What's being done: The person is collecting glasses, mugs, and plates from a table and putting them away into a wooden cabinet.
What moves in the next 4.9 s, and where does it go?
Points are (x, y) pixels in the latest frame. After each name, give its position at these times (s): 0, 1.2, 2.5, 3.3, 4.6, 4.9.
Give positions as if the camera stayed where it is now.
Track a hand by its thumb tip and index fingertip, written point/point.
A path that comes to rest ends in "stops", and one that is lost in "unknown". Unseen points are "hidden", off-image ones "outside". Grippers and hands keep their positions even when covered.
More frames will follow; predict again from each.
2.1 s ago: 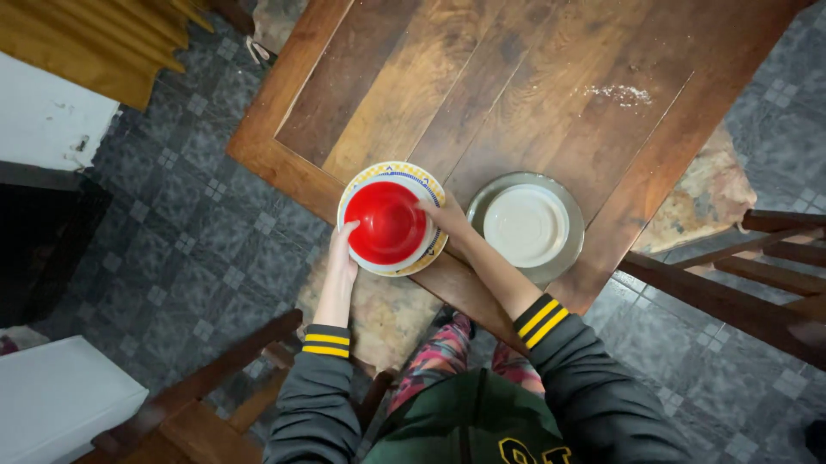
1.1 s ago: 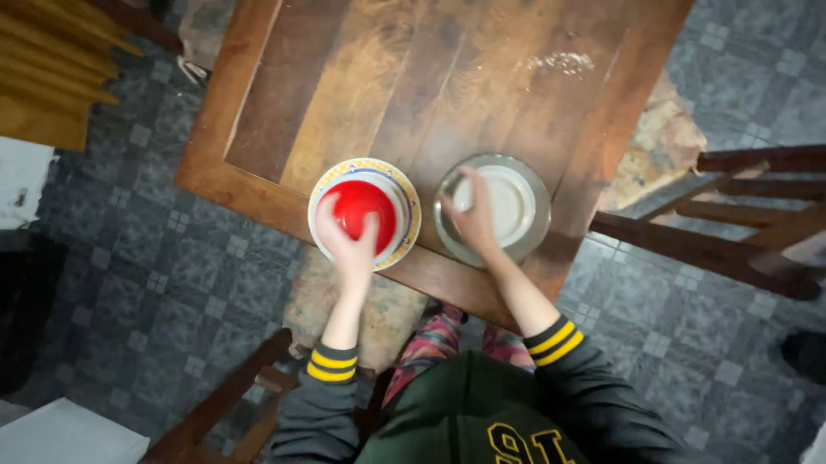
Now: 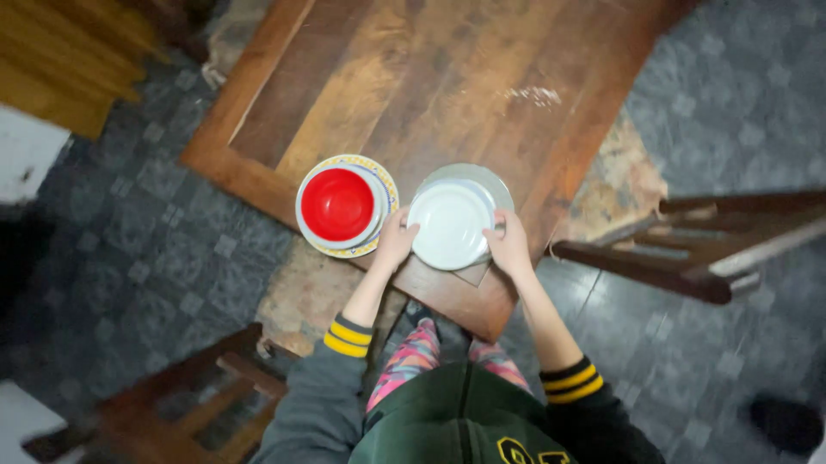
small stack of white plates: (450, 224) outside outside outside outside outside
left hand: (418, 227)/(412, 209) outside outside outside outside outside
right hand: (485, 231)/(495, 212) outside outside outside outside outside

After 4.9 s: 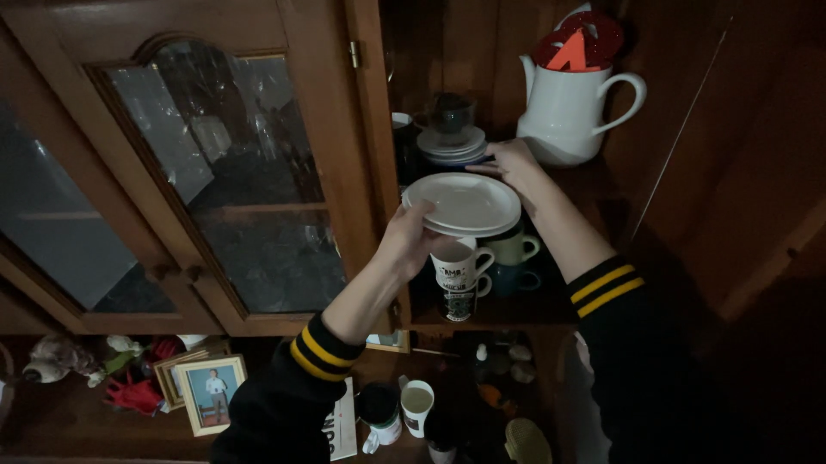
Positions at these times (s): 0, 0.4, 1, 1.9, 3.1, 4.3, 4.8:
small stack of white plates: (462, 202) (459, 202) (456, 186) (470, 185) (452, 193) (441, 176) (448, 179)
stack of saucers with glass cup on top: (452, 138) (452, 131) (458, 126) (470, 150) (457, 156) (447, 143) (449, 148)
left hand: (430, 204)/(432, 198) (429, 203)/(433, 197) (427, 186)/(421, 184) (432, 172)/(408, 180) (475, 195)/(419, 173) (468, 215)/(445, 186) (476, 211)/(460, 188)
right hand: (484, 147)/(479, 149) (485, 144)/(483, 139) (497, 133)/(502, 126) (516, 155)/(514, 146) (481, 150)/(512, 124) (445, 143)/(474, 133) (438, 144)/(476, 115)

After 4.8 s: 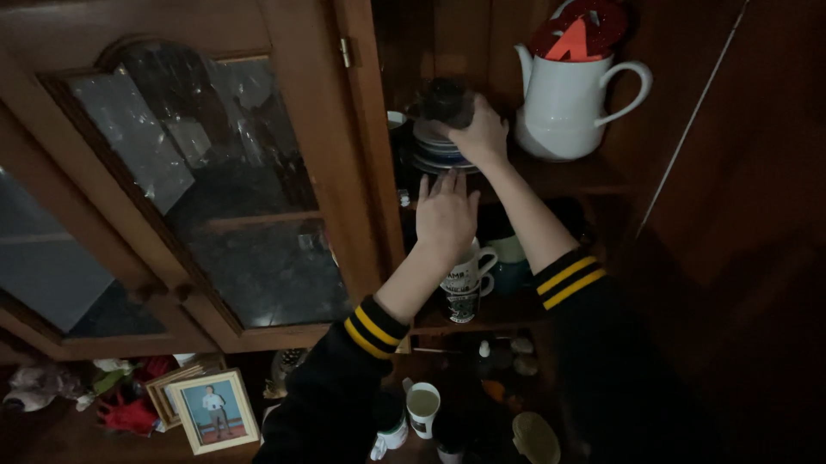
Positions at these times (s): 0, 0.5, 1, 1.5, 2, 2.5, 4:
small stack of white plates: (441, 164) (441, 164) (455, 154) (442, 179) stops
stack of saucers with glass cup on top: (443, 130) (447, 127) (454, 123) (435, 147) stops
left hand: (474, 194)/(456, 170) (471, 186)/(446, 167) (465, 186)/(443, 162) (480, 299)/(479, 271) outside outside outside
right hand: (431, 126)/(468, 95) (463, 120)/(486, 103) (462, 165)/(477, 127) (545, 259)/(553, 248) outside unknown

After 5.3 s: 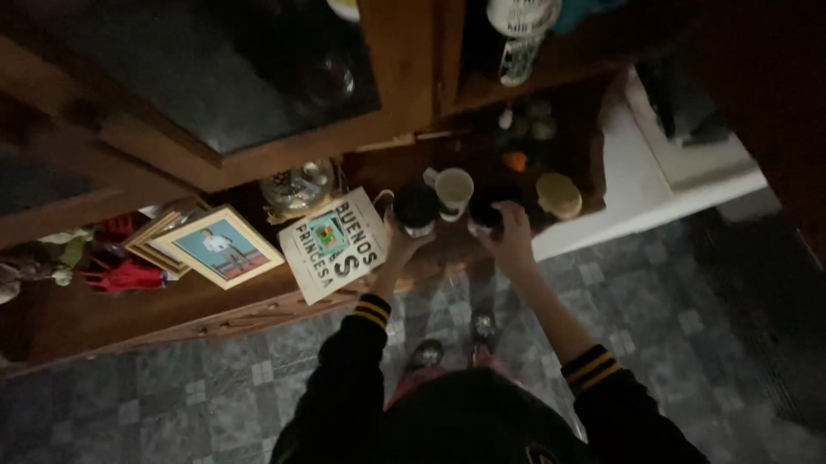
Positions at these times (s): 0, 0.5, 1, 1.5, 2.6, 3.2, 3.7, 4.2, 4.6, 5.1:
tall white travel mug with dark picture: (452, 193) (466, 191) (466, 202) outside outside outside outside stops
white mug with green tumbler nested inside: (416, 213) (412, 220) (367, 266) (402, 246) (508, 191) (509, 193) (660, 62) outside outside outside
pink patterned tumbler with black lid: (485, 215) (492, 218) (499, 220) (505, 222) stops
left hand: (431, 228)/(393, 199) (436, 222)/(412, 209) (393, 280)/(359, 248) (366, 243)/(391, 230) (535, 232)/(495, 159) (535, 237)/(479, 159) (647, 141)/(616, 40) outside outside outside
right hand: (481, 224)/(496, 202) (458, 212)/(465, 164) (466, 227)/(463, 171) outside outside outside outside outside outside outside

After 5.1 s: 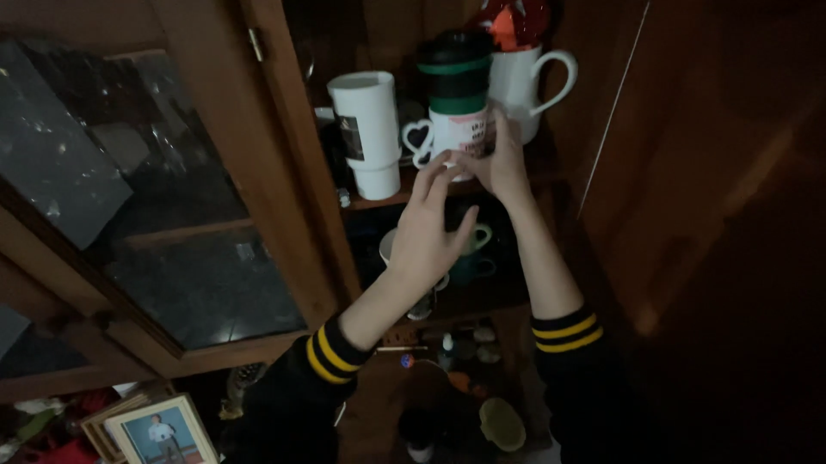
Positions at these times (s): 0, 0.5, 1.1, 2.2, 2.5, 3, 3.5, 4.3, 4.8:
white mug with green tumbler nested inside: (457, 103) hidden hidden (436, 107) stops
pink patterned tumbler with black lid: (417, 434) (417, 434) (410, 426) (519, 118) (514, 124) (501, 117) stops
round black lid: hidden hidden hidden hidden hidden hidden (439, 423) (406, 448) (389, 462)
left hand: (473, 212)/(457, 164) (385, 354)/(385, 342) outside (349, 429)/(359, 424) (357, 421)/(367, 414) (365, 423)/(366, 418) (398, 461)/(398, 453) outside/(407, 427) outside/(390, 441)
right hand: (446, 154)/(485, 100) (467, 310)/(485, 294) (393, 444)/(425, 397) (496, 100)/(562, 57) (486, 108)/(555, 59) (499, 208)/(541, 189) (459, 415)/(466, 403) outside/(413, 424) (432, 455)/(449, 416)

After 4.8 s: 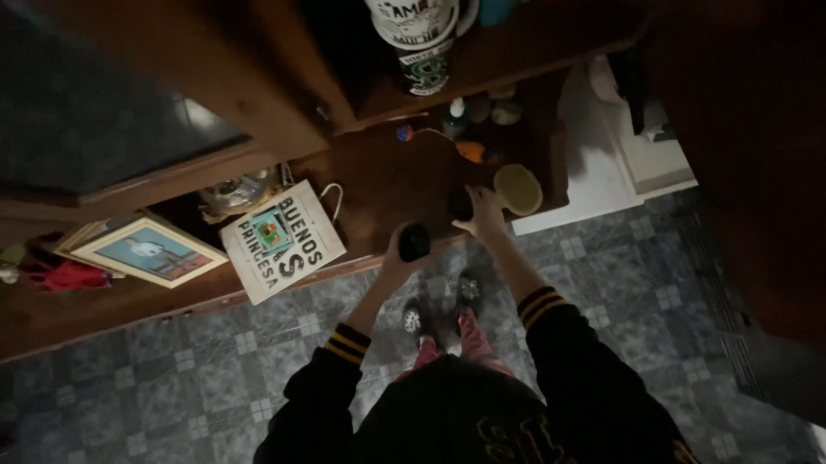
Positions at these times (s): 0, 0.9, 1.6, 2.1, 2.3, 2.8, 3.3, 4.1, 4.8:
round black lid: (413, 242) (379, 151) (400, 134) (463, 51) outside outside outside outside outside
round black lid: (461, 204) (425, 164) (583, 24) hidden hidden hidden hidden hidden hidden
left hand: (432, 254)/(410, 221) (364, 155)/(400, 124) (414, 174)/(413, 45) (498, 97)/outside (571, 54)/outside outside outside outside outside
right hand: (452, 223)/(468, 184) (416, 193)/(440, 108) (575, 62)/(622, 17) unknown

